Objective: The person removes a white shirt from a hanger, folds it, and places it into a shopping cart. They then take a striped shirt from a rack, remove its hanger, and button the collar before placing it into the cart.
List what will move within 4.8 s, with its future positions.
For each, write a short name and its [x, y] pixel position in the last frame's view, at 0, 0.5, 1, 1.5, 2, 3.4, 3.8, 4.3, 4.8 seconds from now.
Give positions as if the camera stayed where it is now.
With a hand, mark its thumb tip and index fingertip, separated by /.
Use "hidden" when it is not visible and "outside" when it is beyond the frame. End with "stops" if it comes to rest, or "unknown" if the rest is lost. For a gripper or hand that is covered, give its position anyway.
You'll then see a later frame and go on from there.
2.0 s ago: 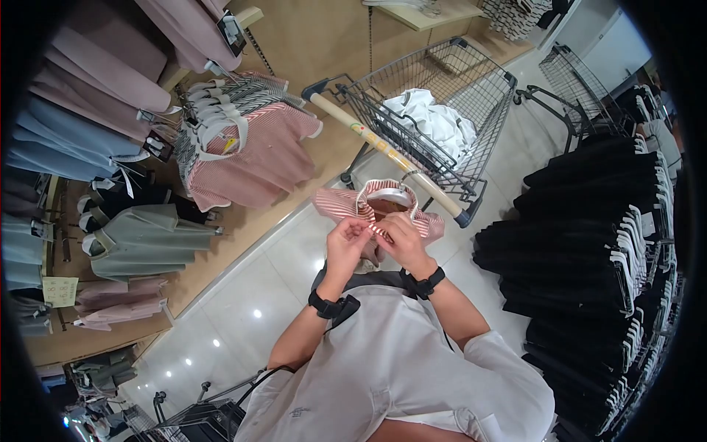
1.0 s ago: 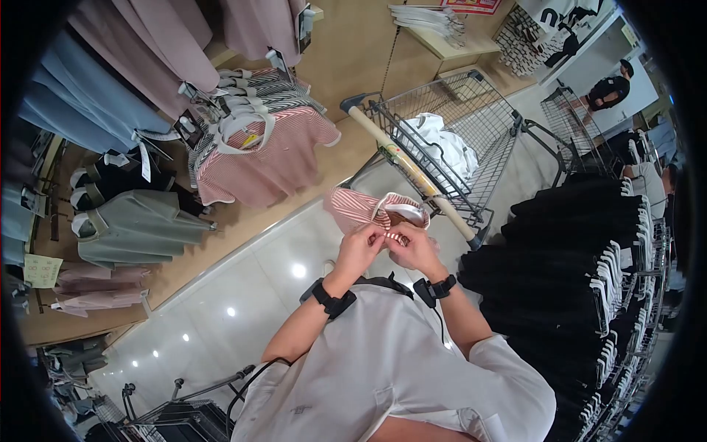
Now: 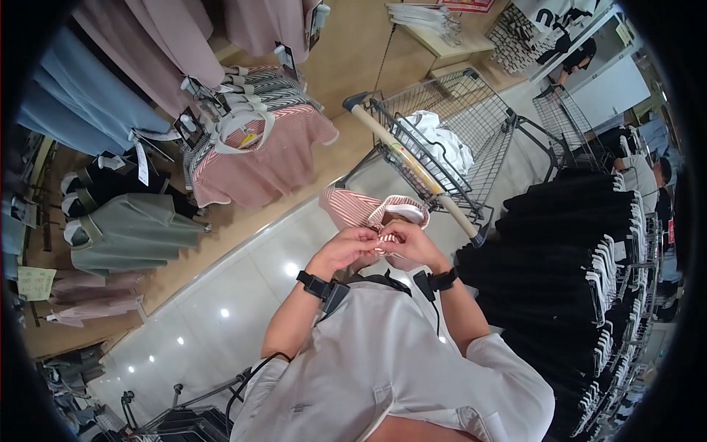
red and white striped polo shirt on a white hanger: [373, 215] [370, 215] [372, 213] [373, 221] [375, 215] [346, 226] [335, 230] [330, 215] [321, 216]
left hand: [377, 241]/[379, 240] [377, 246]/[377, 240] [382, 238]/[379, 231] [384, 243]/[381, 240] [375, 238]/[374, 233] [365, 242]/[362, 235] [361, 249]/[356, 243] [349, 247]/[348, 245] [341, 243]/[342, 239]
right hand: [381, 246]/[382, 239] [385, 246]/[385, 239] [391, 242]/[392, 234] [392, 245]/[392, 237] [391, 248]/[389, 236] [377, 233]/[381, 219] [370, 242]/[374, 222] [358, 240]/[371, 219] [351, 243]/[364, 222]

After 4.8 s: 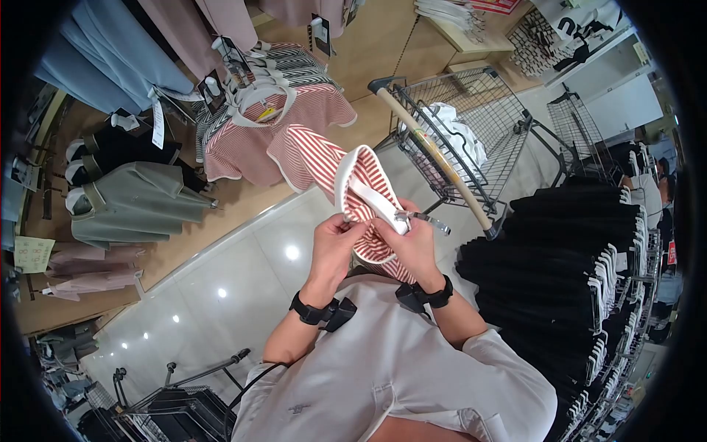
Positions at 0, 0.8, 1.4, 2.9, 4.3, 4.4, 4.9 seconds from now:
red and white striped polo shirt on a white hanger: [347, 191] [346, 205] [352, 211] [350, 205] [335, 215] [335, 215] [329, 208]
left hand: [365, 220]/[367, 216] [361, 215]/[362, 212] [364, 222]/[363, 221] [360, 227]/[362, 222] [345, 233]/[347, 233] [344, 232]/[349, 230] [345, 229]/[347, 226]
right hand: [376, 221]/[390, 201] [375, 219]/[382, 203] [374, 221]/[380, 206] [373, 217]/[377, 208] [354, 231]/[365, 217] [357, 230]/[366, 218] [356, 223]/[361, 213]

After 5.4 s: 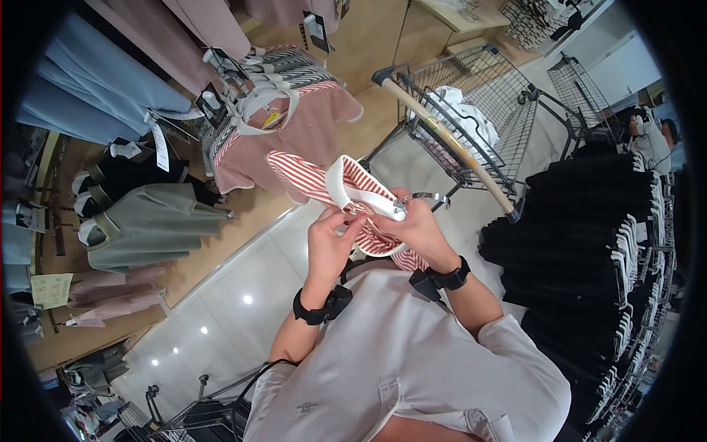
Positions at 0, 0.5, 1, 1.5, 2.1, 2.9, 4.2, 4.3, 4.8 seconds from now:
red and white striped polo shirt on a white hanger: [347, 203] [336, 204] [331, 199] [342, 199] [367, 200] [375, 200] [405, 183] [404, 187] [385, 184]
left hand: [361, 221]/[357, 215] [355, 221]/[352, 214] [353, 217]/[349, 210] [361, 211]/[361, 207] [376, 208]/[375, 203] [384, 207]/[386, 198] [391, 232]/[387, 223] [395, 232]/[384, 225] [397, 215]/[375, 200]
right hand: [374, 218]/[378, 202] [369, 218]/[369, 205] [360, 219]/[360, 203] [372, 208]/[369, 194] [393, 210]/[388, 196] [399, 208]/[393, 195] [456, 168]/[446, 159] [457, 169]/[446, 163] [450, 180]/[441, 170]

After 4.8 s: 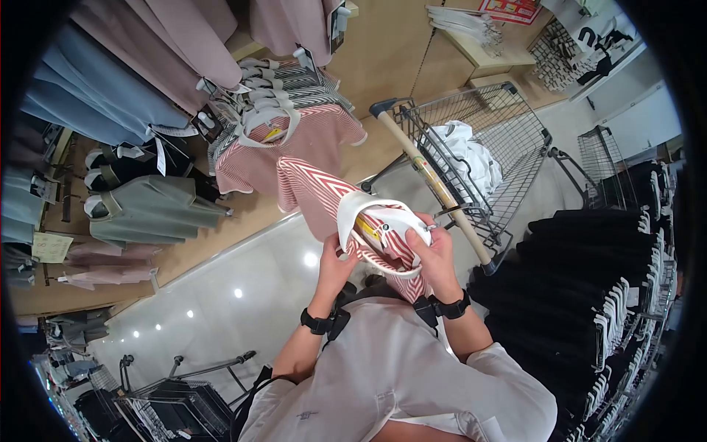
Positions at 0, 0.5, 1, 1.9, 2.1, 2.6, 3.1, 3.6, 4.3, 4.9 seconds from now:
red and white striped polo shirt on a white hanger: [351, 221] [352, 227] [362, 245] [388, 222] [392, 224] [400, 227] [411, 226] stops
left hand: [363, 250]/[346, 232] [333, 252]/[329, 243] [344, 265]/[345, 267] [381, 233]/[384, 235] [386, 234]/[387, 235] [400, 240]/[396, 243] [398, 237]/[394, 236] [395, 245]/[400, 245] [392, 248]/[398, 251] [393, 246]/[400, 251]
right hand: [406, 230]/[405, 217] [415, 202]/[398, 201] [403, 210]/[392, 211] [396, 251]/[398, 240] [398, 253]/[400, 241] [403, 260]/[404, 255] [412, 244]/[413, 240] [411, 250]/[411, 244] [407, 256]/[409, 250] [408, 257]/[410, 251]

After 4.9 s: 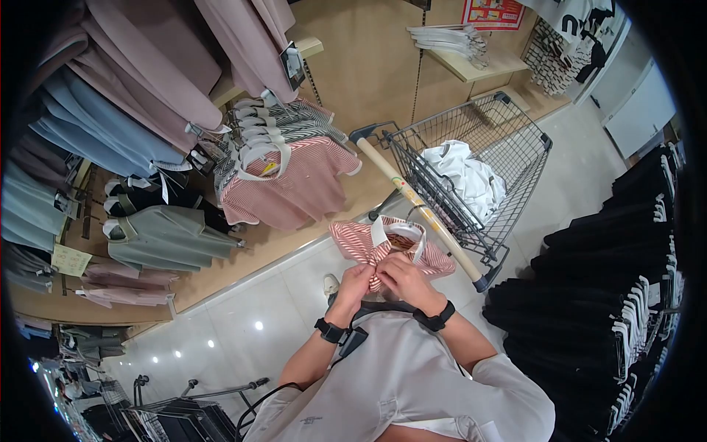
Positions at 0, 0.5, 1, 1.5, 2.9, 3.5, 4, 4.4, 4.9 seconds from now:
left hand: [372, 266]/[380, 271] [374, 261]/[380, 269] [379, 257]/[383, 268] [385, 264]/[388, 275] [388, 270]/[392, 267] [385, 274]/[379, 272] [379, 270]/[379, 259] [387, 263]/[390, 263] [388, 258]/[390, 257]
right hand: [382, 275]/[383, 269] [385, 277]/[383, 268] [390, 272]/[387, 263] [395, 276]/[394, 269] [396, 262]/[398, 257] [391, 259]/[390, 252] [394, 259]/[395, 251] [399, 270]/[400, 266] [401, 263]/[399, 257]

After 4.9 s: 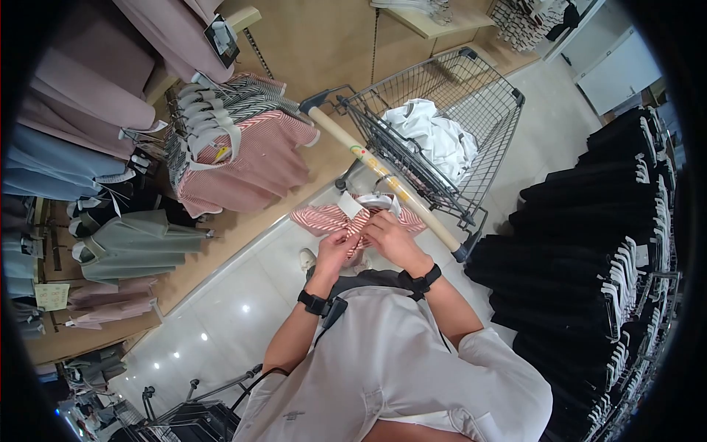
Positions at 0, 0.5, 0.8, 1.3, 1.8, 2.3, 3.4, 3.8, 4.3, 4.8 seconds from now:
left hand: [356, 235]/[358, 233] [360, 240]/[358, 242] [363, 240]/[361, 235] [360, 246]/[356, 240] [357, 240]/[359, 235] [354, 242]/[358, 239] [358, 234]/[357, 234] [360, 234]/[357, 240] [364, 231]/[359, 224] [365, 221]/[367, 226]

